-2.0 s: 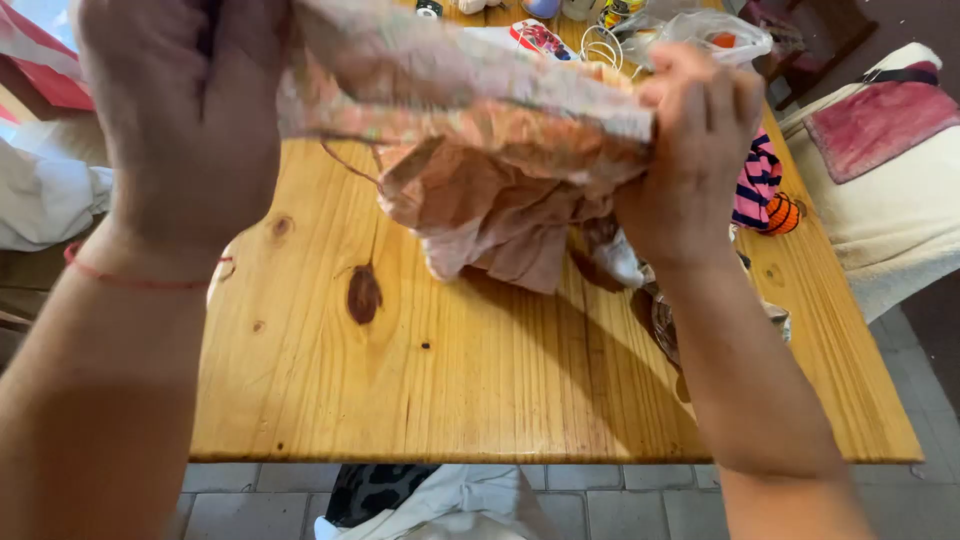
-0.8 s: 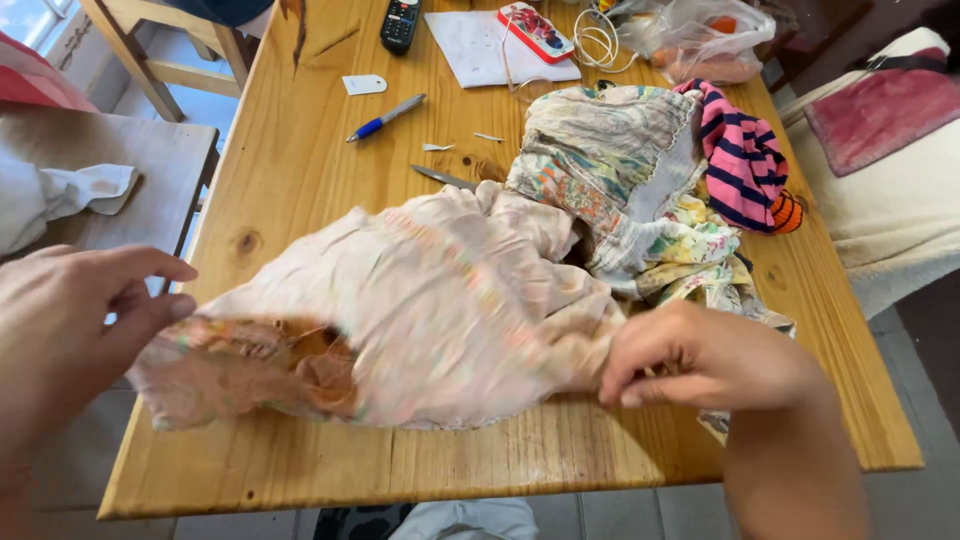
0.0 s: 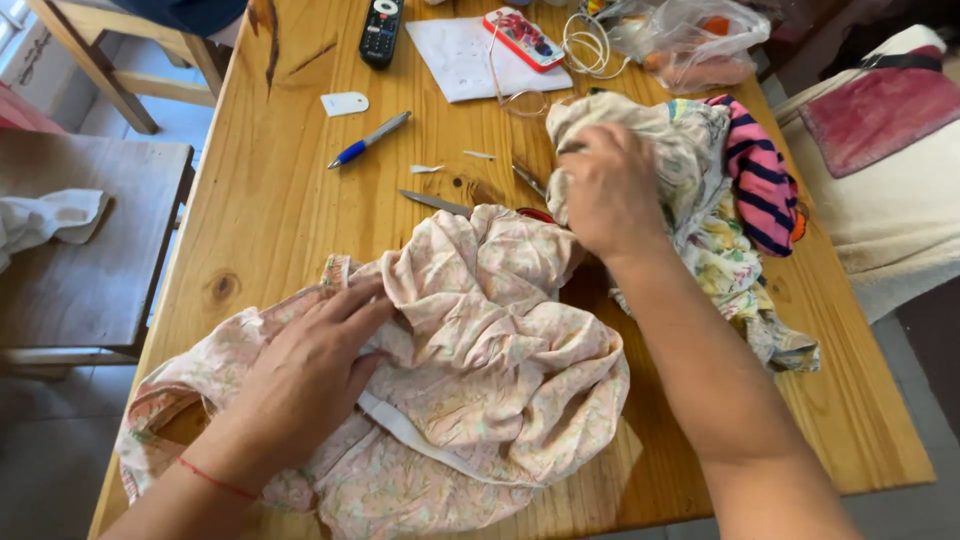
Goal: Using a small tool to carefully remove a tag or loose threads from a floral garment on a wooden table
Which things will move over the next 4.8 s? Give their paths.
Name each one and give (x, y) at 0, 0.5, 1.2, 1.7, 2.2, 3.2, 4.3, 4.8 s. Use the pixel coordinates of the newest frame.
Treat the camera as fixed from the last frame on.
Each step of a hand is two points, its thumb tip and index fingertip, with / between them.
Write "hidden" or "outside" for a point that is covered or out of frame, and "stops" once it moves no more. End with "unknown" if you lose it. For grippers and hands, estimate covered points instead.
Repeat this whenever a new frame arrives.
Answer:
pink floral garment: (427, 368) (405, 375) (390, 361) (403, 357) (375, 348) (365, 342) (375, 346) (409, 342)
red and black scissors: (468, 212) (423, 222) (589, 314) (601, 395) (601, 380) (544, 398) (567, 366) (630, 437)
multicolored patterned garment: (653, 165) (625, 197) stops
left hand: (376, 363)/(401, 302) (278, 257)/(289, 228) (373, 319)/(383, 319) (380, 298)/(391, 282) (449, 380)/(446, 361) (470, 393)/(458, 403) (487, 392)/(487, 350) (364, 276)/(456, 210)
right hand: (584, 169)/(560, 168) (470, 218)/(470, 208) (589, 149)/(570, 176) (547, 365)/(547, 364) (547, 361)/(539, 352) (487, 385)/(493, 385) (502, 338)/(504, 340) (581, 332)/(567, 334)

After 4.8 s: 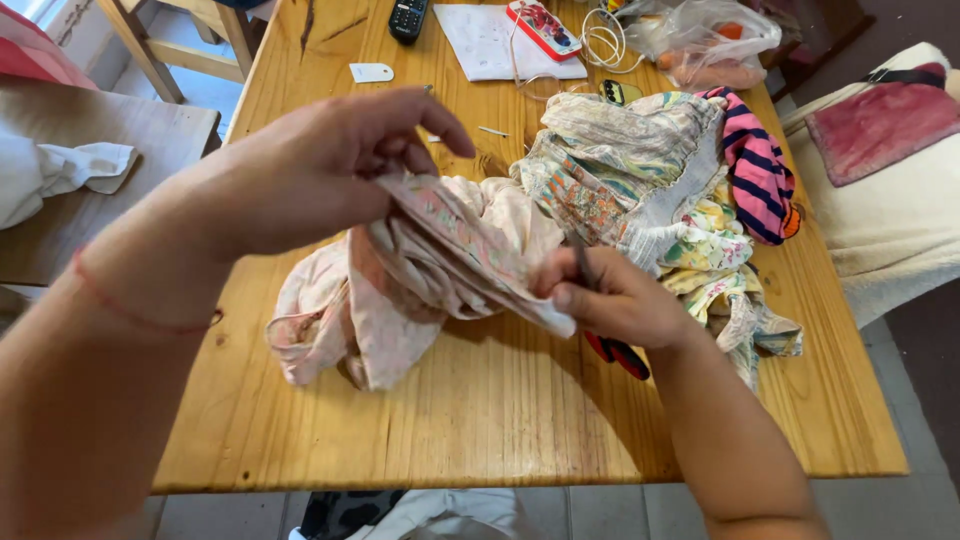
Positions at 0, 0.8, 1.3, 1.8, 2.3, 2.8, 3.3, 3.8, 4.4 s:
pink floral garment: (413, 270) (394, 260) (390, 259) (386, 250) (387, 255) (375, 257) (384, 257) stops
red and black scissors: (597, 307) (568, 298) (557, 292) (551, 284) (543, 279) (571, 247) (544, 279) (548, 269) (578, 277)
left hand: (377, 203)/(464, 153) (488, 288)/(488, 279) (484, 286)/(478, 284) (480, 278)/(474, 302) (475, 275)/(471, 277) (458, 271)/(452, 270) (469, 282)/(464, 280) (467, 271)/(456, 271) (468, 271)/(459, 272)
right hand: (570, 280)/(558, 286) (505, 279)/(504, 277) (500, 276)/(497, 273) (492, 275)/(499, 282) (482, 272)/(496, 267) (527, 258)/(504, 205) (489, 269)/(473, 261) (498, 255)/(497, 255) (490, 265)/(478, 249)

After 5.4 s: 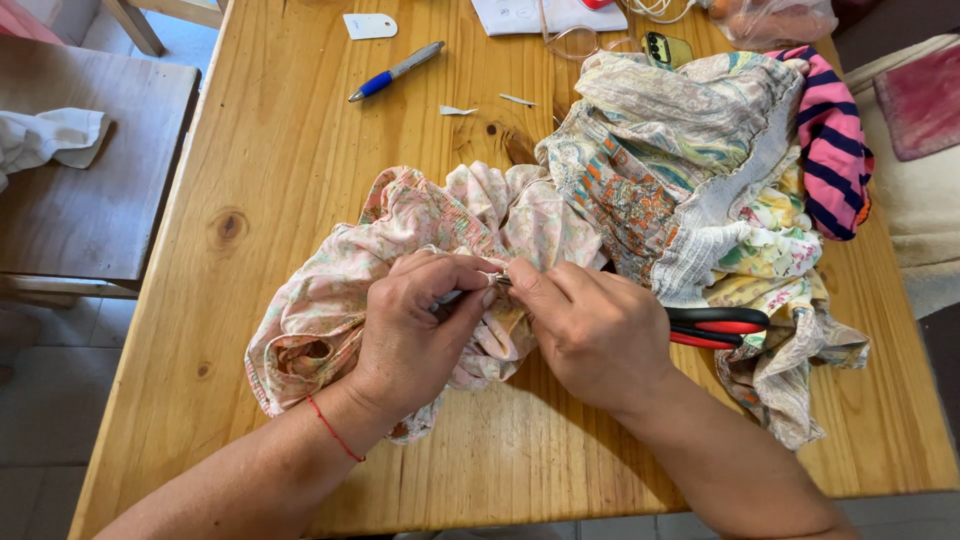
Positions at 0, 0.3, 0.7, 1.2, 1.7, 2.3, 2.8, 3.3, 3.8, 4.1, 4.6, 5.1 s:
red and black scissors: (638, 309) (634, 305) (599, 285) (594, 289) (599, 285) (623, 296) (627, 302) (639, 303) (619, 284) (605, 278) (587, 291) (611, 298)
left hand: (491, 289)/(486, 292) (492, 292)/(487, 294) (501, 304)/(497, 299) (500, 290)/(490, 293) (515, 305)/(496, 313) (491, 287)/(480, 290) (496, 291)/(483, 295) (497, 294)/(484, 298) (499, 296)/(489, 296) (503, 300)/(497, 296) (496, 293)/(481, 296) (503, 291)/(478, 304)
right hand: (531, 291)/(502, 257) (531, 289)/(503, 265) (520, 289)/(515, 284) (517, 294)/(512, 286) (511, 273)/(534, 280) (516, 284)/(509, 276) (522, 286)/(529, 284) (526, 283)/(521, 280) (533, 272)/(529, 243) (536, 266)/(532, 263) (511, 286)/(509, 286) (518, 265)/(527, 225)

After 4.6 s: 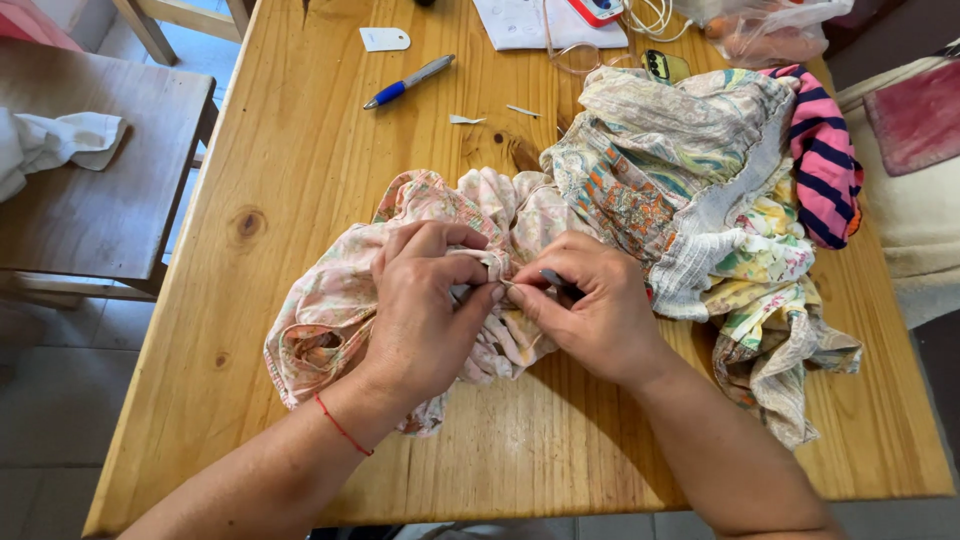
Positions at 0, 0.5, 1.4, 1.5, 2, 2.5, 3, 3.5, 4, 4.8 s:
red and black scissors: (588, 289) (611, 297) (618, 300) (621, 300) (624, 302) (591, 287) (591, 294) (596, 286) (614, 293) (606, 297)
left hand: (500, 292)/(485, 295) (507, 289)/(484, 302) (500, 285)/(481, 297) (502, 285)/(483, 298) (501, 286)/(482, 300) (506, 297)/(492, 302) (506, 293)/(481, 298) (517, 300)/(487, 316) (507, 286)/(481, 305) (508, 284)/(487, 300)
right hand: (515, 285)/(513, 285) (522, 264)/(531, 228) (525, 279)/(531, 280) (526, 280)/(532, 281) (523, 281)/(527, 276) (513, 282)/(510, 272) (515, 295)/(510, 288) (517, 266)/(533, 264) (538, 258)/(534, 218) (530, 279)/(541, 278)

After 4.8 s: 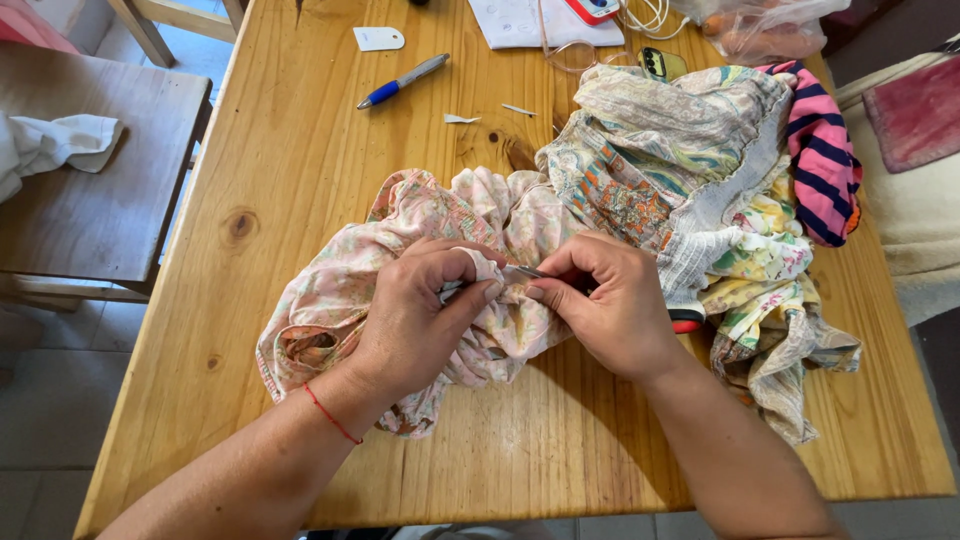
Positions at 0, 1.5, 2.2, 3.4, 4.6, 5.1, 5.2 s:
red and black scissors: (603, 295) (622, 298) (594, 285) (622, 296) (620, 285) stops
right hand: (527, 278)/(537, 277) (525, 283)/(517, 270) (506, 284)/(501, 250) (546, 251)/(574, 172) (513, 272)/(521, 272) stops

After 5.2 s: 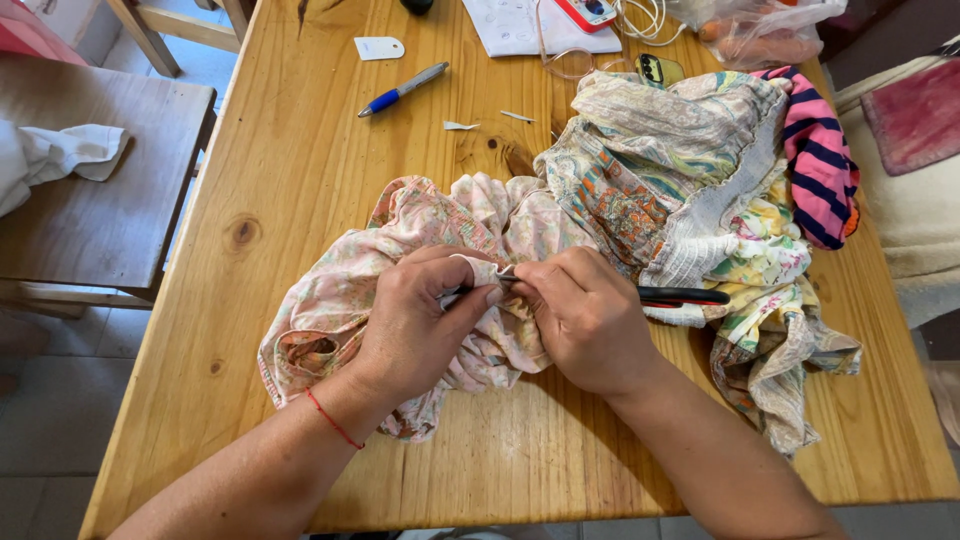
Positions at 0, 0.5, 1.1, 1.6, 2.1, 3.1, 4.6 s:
red and black scissors: (615, 289) (611, 296) (612, 296) (595, 293) (590, 294) (609, 300) (607, 301)
right hand: (515, 275)/(516, 273) (515, 278)/(521, 278) (518, 278)/(521, 274) (512, 280)/(494, 260) (514, 273)/(516, 295) (519, 284)/(525, 280) (520, 281)/(528, 281)

